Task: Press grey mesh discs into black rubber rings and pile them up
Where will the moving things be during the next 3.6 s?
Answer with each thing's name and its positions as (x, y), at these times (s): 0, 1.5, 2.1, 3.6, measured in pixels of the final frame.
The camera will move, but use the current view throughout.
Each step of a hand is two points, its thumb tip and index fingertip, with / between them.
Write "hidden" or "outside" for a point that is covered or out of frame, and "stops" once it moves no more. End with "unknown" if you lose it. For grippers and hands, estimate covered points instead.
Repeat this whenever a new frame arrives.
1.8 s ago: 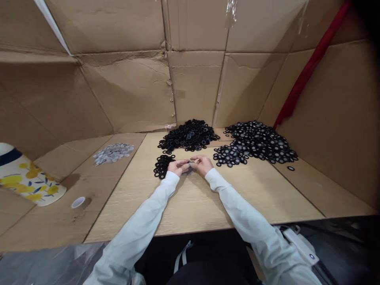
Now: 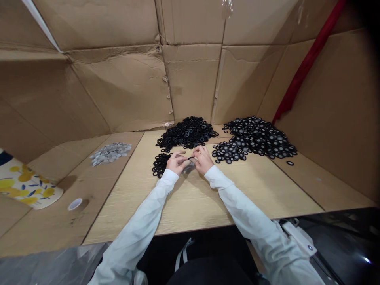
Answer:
left hand: (191, 163)/(189, 160) (188, 158)/(187, 157) (188, 159)/(186, 158) (190, 155)/(187, 154)

